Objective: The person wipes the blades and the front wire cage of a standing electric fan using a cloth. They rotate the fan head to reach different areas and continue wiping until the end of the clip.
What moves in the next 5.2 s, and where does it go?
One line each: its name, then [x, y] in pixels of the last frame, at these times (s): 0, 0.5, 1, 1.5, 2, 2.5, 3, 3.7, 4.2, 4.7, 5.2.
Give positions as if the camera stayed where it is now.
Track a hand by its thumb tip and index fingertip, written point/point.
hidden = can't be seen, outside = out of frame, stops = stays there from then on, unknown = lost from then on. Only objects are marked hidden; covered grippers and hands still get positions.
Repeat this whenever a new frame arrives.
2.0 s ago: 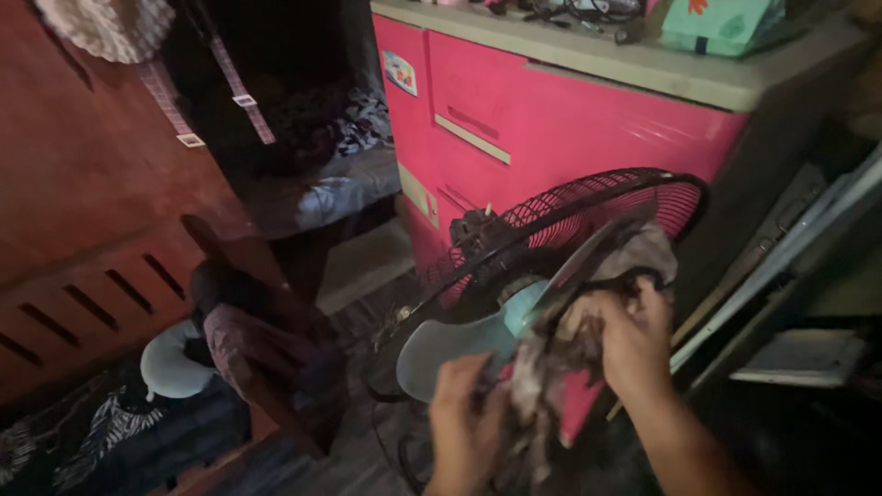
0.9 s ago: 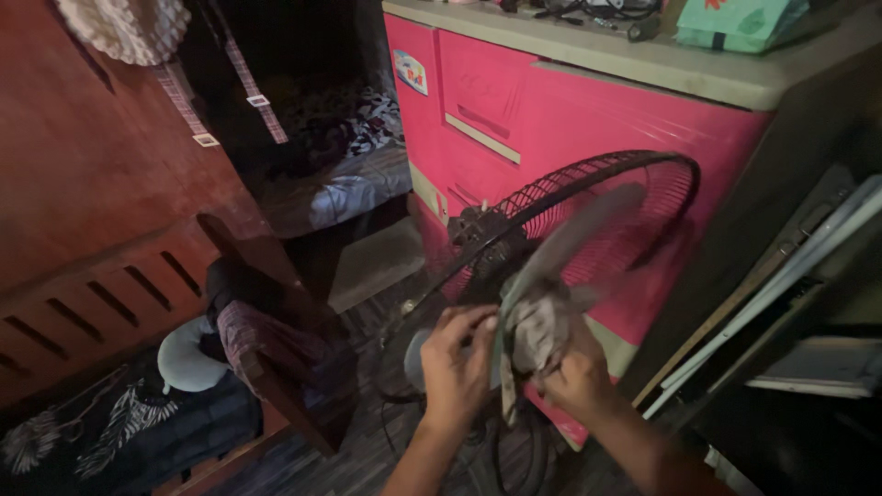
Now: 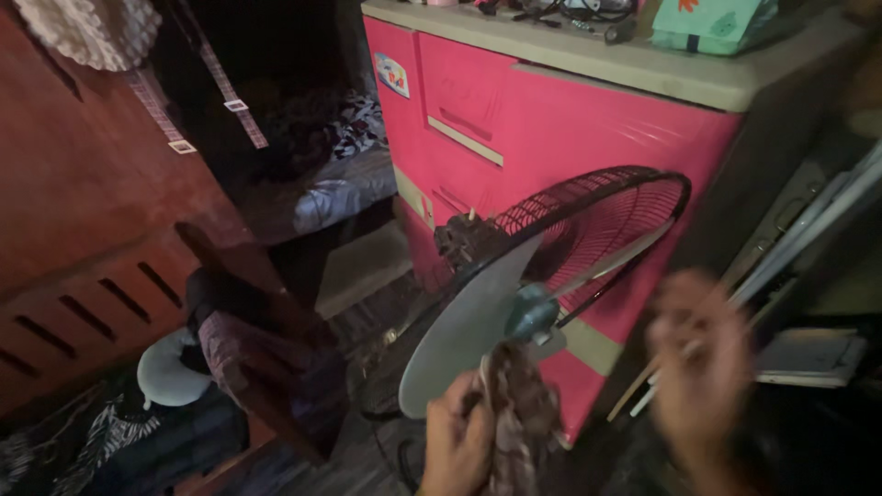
brown patterned cloth: [521, 413] [495, 398] [517, 339] [535, 242] [515, 301] [532, 273] [520, 276] [597, 194] [598, 239] [569, 287] [574, 275]
black standing fan with pale blue blades: [517, 296] [515, 295] [525, 290] [529, 285] [530, 281] [532, 289] [529, 276] [525, 276] [522, 283] [522, 282] [531, 281]
left hand: [487, 392]/[499, 363] [456, 363]/[473, 370] [481, 319]/[531, 309] [511, 265]/[539, 285] [505, 301]/[539, 298] [510, 278]/[528, 291] [517, 250]/[545, 247] [539, 196]/[552, 190] [547, 219]/[544, 208] [545, 308]/[568, 270] [588, 374]/[576, 290]
right hand: [650, 323]/[666, 292] [684, 225]/[630, 236] [528, 322]/[565, 243] [506, 366]/[547, 272] [507, 371]/[525, 277] [518, 359]/[554, 259] [516, 356]/[553, 252] [514, 359]/[544, 258] [526, 349]/[562, 243] [595, 273]/[582, 233] [627, 254]/[558, 252]

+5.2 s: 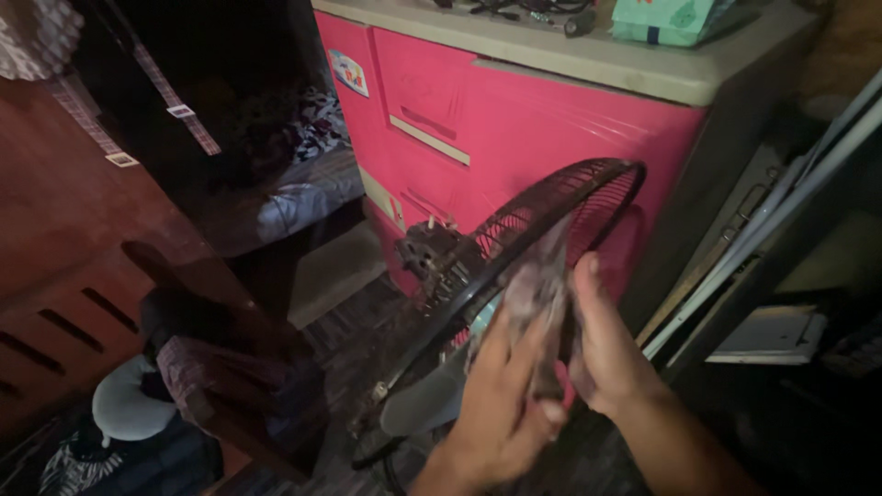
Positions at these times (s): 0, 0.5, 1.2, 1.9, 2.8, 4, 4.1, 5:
brown patterned cloth: [537, 296] [458, 418] [540, 392] [560, 312] [471, 355] [507, 295] [515, 301] [554, 258]
black standing fan with pale blue blades: [496, 300] [490, 306] [485, 305] [489, 308] [489, 316] [490, 313] [495, 315] [488, 318]
left hand: [559, 401]/[540, 311] [471, 431]/[452, 424] [445, 456]/[411, 423] [421, 440]/[377, 427] [413, 429]/[406, 399] [418, 396]/[420, 371] [419, 397]/[418, 374] [400, 373]/[396, 356]
right hand: [589, 268]/[522, 267] [496, 284]/[505, 236] [555, 376]/[550, 349] [592, 260]/[592, 223] [488, 322]/[502, 273] [503, 260]/[502, 248] [499, 274]/[498, 257] [598, 220]/[604, 212]

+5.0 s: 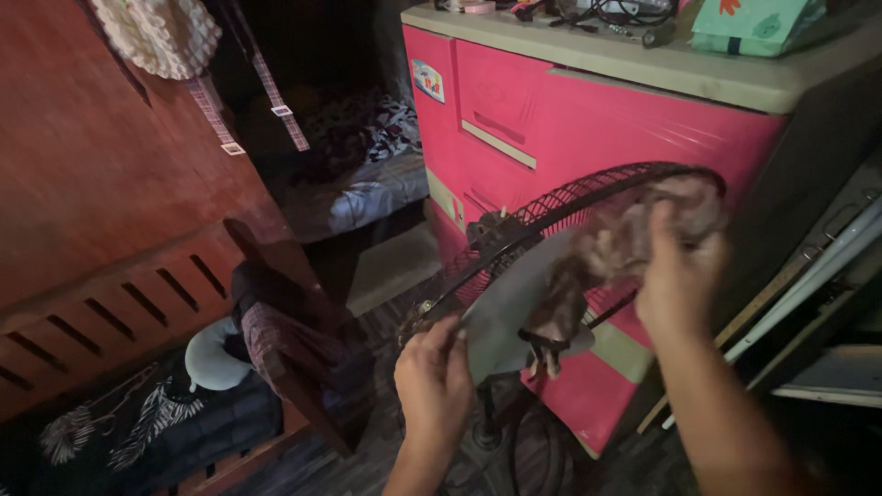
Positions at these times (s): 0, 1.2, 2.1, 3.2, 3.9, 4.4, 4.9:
brown patterned cloth: [613, 248] [508, 350] [508, 315] [644, 258] [562, 394] [480, 364] [603, 309]
black standing fan with pale blue blades: [544, 292] [546, 287] [551, 286] [561, 300] [548, 296] [544, 298] [554, 292]
left hand: [458, 333]/[455, 318] [482, 306]/[488, 305] [475, 297]/[497, 303] [538, 314]/[539, 296] [536, 370]/[487, 322] [472, 378]/[481, 353] [586, 299]/[589, 310]
right hand: [663, 212]/[670, 207] [501, 366]/[514, 320] [486, 329]/[491, 299] [650, 229]/[659, 192] [571, 365]/[585, 348] [668, 245]/[671, 226] [608, 253]/[595, 255]

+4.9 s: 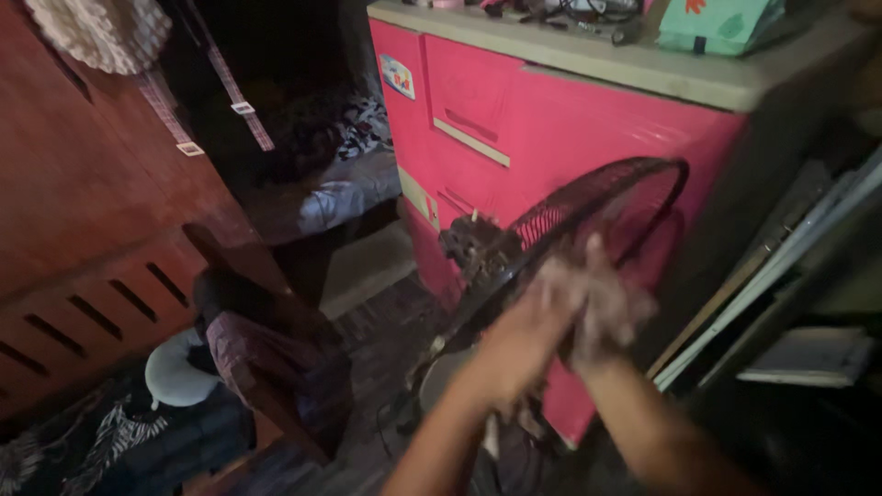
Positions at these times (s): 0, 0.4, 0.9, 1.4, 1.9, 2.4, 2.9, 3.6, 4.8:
brown patterned cloth: [579, 310] [552, 330] [556, 333] [547, 334] [570, 249] [533, 378] [581, 285] [503, 330] [423, 403]
black standing fan with pale blue blades: [531, 296] [531, 288] [522, 294] [524, 294] [528, 290] [538, 299] [527, 286] [532, 286] [500, 326]
left hand: [562, 301]/[565, 311] [545, 311]/[560, 301] [549, 332]/[572, 326] [525, 312]/[548, 298] [529, 248]/[552, 241] [523, 362]/[539, 345] [582, 266]/[596, 289] [497, 307]/[513, 287] [399, 280]/[423, 283]
right hand: [581, 254]/[568, 256] [578, 252]/[548, 286] [576, 258]/[532, 253] [557, 296]/[533, 272] [555, 296]/[556, 262] [617, 231]/[581, 240] [601, 287]/[563, 276] [516, 323]/[543, 258] [691, 270]/[693, 267]

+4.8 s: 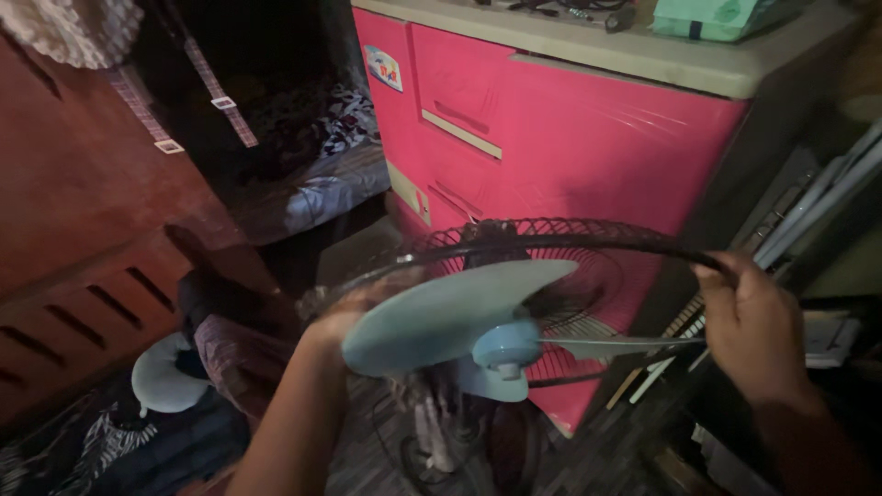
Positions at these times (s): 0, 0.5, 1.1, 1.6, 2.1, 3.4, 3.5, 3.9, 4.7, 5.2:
brown patterned cloth: [427, 406] [407, 421] [494, 385] [517, 427] [473, 338] [406, 337] [402, 342] [455, 340] [459, 344] [504, 389]
black standing fan with pale blue blades: [506, 328] [481, 333] [485, 321] [485, 321] [493, 312] [486, 314] [481, 318] [476, 313] [485, 328] [499, 327]
left hand: [400, 281]/[425, 283] [385, 394]/[400, 393] [456, 343]/[501, 342] [460, 426]/[458, 380] [339, 304]/[359, 306] [356, 293]/[376, 299] [358, 300]/[378, 298] [346, 311]/[365, 317] [348, 325]/[366, 331] [352, 356]/[370, 361]
right hand: [702, 269]/[702, 265] [679, 285]/[690, 271] [555, 408]/[575, 370] [561, 433]/[568, 397] [429, 385]/[429, 335] [401, 301]/[407, 274] [399, 288]/[407, 269] [501, 262]/[500, 217] [479, 283]/[472, 262] [540, 302]/[541, 281]

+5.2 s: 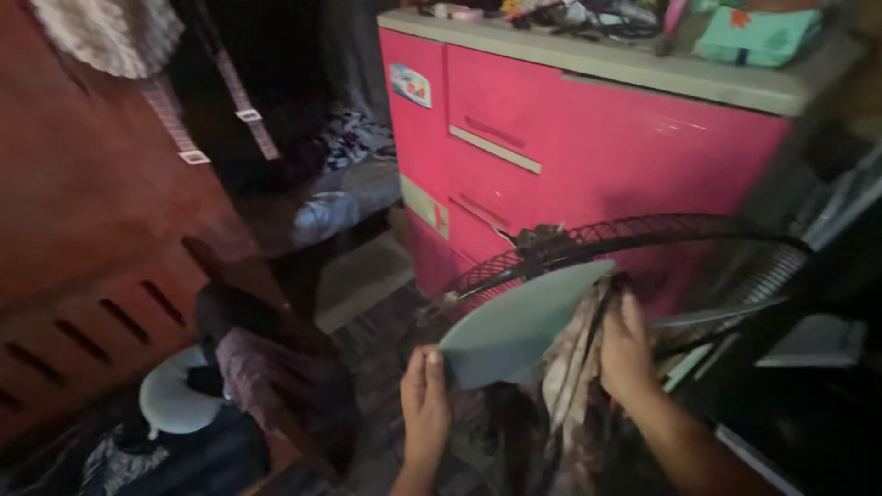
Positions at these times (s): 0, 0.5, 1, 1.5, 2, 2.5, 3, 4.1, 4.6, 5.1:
brown patterned cloth: [579, 379] [536, 382] [578, 311] [524, 420] [571, 426] [609, 431] [611, 303] [608, 330] [678, 333] [603, 320]
black standing fan with pale blue blades: [579, 317] [577, 299] [579, 297] [581, 312] [576, 310] [576, 310] [575, 297] [573, 312] [578, 308] [579, 293]
left hand: [432, 346]/[447, 352] [480, 330]/[501, 322] [481, 332]/[501, 332] [447, 370]/[439, 346] [551, 428]/[521, 402] [590, 439]/[583, 404] [562, 354]/[574, 321] [513, 357]/[525, 332] [517, 356]/[527, 335] [544, 319]/[555, 300]
right hand: [615, 292]/[611, 272] [544, 374]/[545, 348] [616, 311]/[621, 289] [548, 432]/[536, 408] [612, 429]/[603, 423] [724, 387]/[710, 396] [566, 351]/[596, 318] [674, 271]/[682, 237] [716, 283]/[714, 273] [558, 353]/[585, 310]

